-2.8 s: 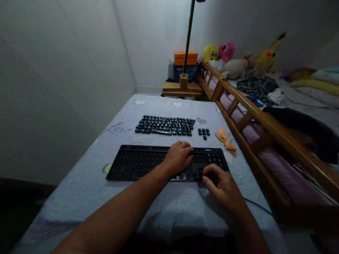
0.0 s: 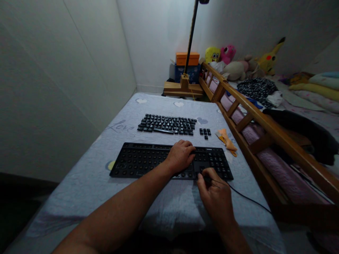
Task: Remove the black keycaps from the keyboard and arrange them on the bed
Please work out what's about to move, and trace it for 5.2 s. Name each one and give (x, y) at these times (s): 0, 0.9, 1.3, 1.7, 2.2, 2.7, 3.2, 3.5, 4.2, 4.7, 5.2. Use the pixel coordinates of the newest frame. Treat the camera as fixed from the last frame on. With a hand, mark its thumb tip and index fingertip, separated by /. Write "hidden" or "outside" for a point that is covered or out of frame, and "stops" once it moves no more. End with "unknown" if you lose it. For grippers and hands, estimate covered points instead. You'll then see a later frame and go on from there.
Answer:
black keycap puller with wire loop: (207, 181) (212, 179) (214, 176) (214, 175) (210, 175) (218, 178) (212, 173) (215, 166) (216, 165) (214, 165) (212, 166)
right hand: (201, 175)/(200, 182) (205, 175)/(202, 178) (205, 174)/(204, 177) (206, 174)/(204, 177) (204, 173)/(202, 178) (210, 175)/(208, 179) (206, 172)/(204, 177) (208, 170)/(206, 172) (207, 169)/(207, 168) (205, 169)/(205, 169) (204, 169)/(203, 170)

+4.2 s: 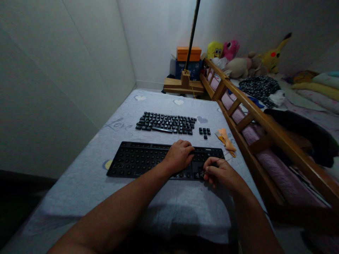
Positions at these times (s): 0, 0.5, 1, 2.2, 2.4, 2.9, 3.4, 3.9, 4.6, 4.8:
black keycap puller with wire loop: (215, 166) (212, 166) (210, 167) (209, 168) (208, 169) (207, 173) (207, 174) (208, 179) (208, 184) (207, 185)
right hand: (205, 170)/(206, 169) (203, 170)/(204, 170) (203, 170)/(201, 171) (200, 172)/(199, 172) (200, 171)/(199, 172) (199, 174)/(197, 173) (200, 175)/(198, 175) (201, 178)/(199, 179) (201, 182)/(199, 181) (201, 182)/(198, 180)

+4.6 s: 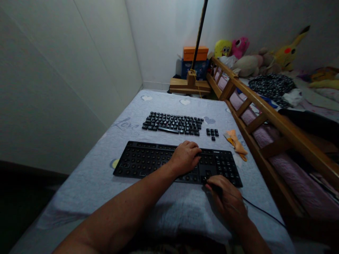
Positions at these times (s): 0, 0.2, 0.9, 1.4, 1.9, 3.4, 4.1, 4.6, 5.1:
black keycap puller with wire loop: (217, 189) (216, 190) (225, 164) (224, 158) (225, 154) (219, 160) (230, 142) (225, 137) hidden
black keycap: (204, 179) (203, 179) (210, 165) (209, 164) (209, 162) (207, 157) (219, 142) (217, 139) (213, 142)
left hand: (200, 157)/(201, 153) (200, 157)/(201, 153) (203, 167)/(211, 161) (207, 167)/(209, 163) (205, 164)/(208, 160) (207, 161)/(208, 155) (204, 157)/(205, 152) (201, 156)/(204, 154) (199, 154)/(203, 153)
right hand: (209, 186)/(206, 185) (209, 186)/(206, 185) (214, 164)/(214, 166) (211, 159)/(213, 162) (212, 155)/(215, 157) (208, 159)/(208, 158) (220, 145)/(220, 144) (220, 141)/(218, 139) (215, 143)/(214, 140)

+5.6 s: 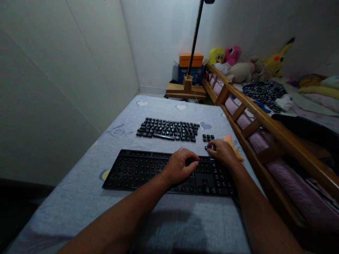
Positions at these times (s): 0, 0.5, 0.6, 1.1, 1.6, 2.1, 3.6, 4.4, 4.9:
right hand: (209, 150)/(207, 148) (208, 149)/(206, 147) (208, 149)/(206, 147) (208, 149)/(205, 146) (209, 149)/(205, 145) (209, 149)/(205, 146) (213, 196)/(212, 201) (216, 198)/(214, 203) (214, 190)/(215, 198)

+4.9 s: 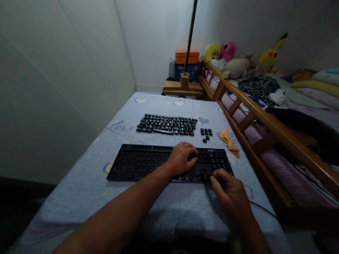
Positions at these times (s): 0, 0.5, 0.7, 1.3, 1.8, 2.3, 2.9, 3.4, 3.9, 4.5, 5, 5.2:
black keycap puller with wire loop: (222, 183) (221, 182) (220, 181) (219, 176) (217, 168) (219, 162) (218, 157) (217, 156) (217, 152) (215, 150) (211, 152) (223, 143)
black keycap: (205, 177) (205, 177) (205, 177) (205, 177) (205, 176) (205, 172) (203, 161) (203, 159) (203, 156) (203, 151) (200, 149) (210, 139)
left hand: (196, 159)/(198, 157) (196, 159)/(198, 157) (196, 159)/(198, 157) (196, 160)/(198, 157) (196, 160)/(198, 158) (196, 159)/(199, 157) (201, 166)/(202, 161) (202, 162)/(203, 159) (202, 160)/(202, 157) (199, 154)/(199, 151) (198, 152)/(199, 148) (197, 152)/(199, 144)
right hand: (212, 177)/(213, 184) (211, 182)/(209, 180) (211, 180)/(210, 180) (210, 176)/(209, 177) (209, 173)/(208, 172) (207, 167)/(212, 164) (206, 159)/(208, 158) (207, 156)/(208, 157) (208, 153)/(208, 155) (211, 144)/(208, 152) (201, 152)/(198, 150) (210, 142)/(209, 140)

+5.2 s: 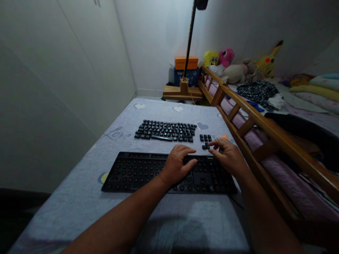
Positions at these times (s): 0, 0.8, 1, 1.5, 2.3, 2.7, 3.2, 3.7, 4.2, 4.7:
black keycap puller with wire loop: (222, 151) hidden hidden hidden hidden hidden (230, 180) (231, 199) (224, 203) (230, 203)
left hand: (196, 161)/(197, 153) (193, 161)/(197, 158) (193, 161)/(198, 159) (193, 162)/(197, 159) (194, 162)/(198, 160) stops
right hand: (209, 150)/(208, 147) (211, 151)/(209, 150) (211, 150)/(210, 149) (210, 150)/(210, 149) (210, 150)/(211, 152) (212, 145)/(215, 148) (232, 167)/(222, 173) (218, 192)/(219, 195) (214, 197)/(215, 200) (219, 195)/(220, 199)

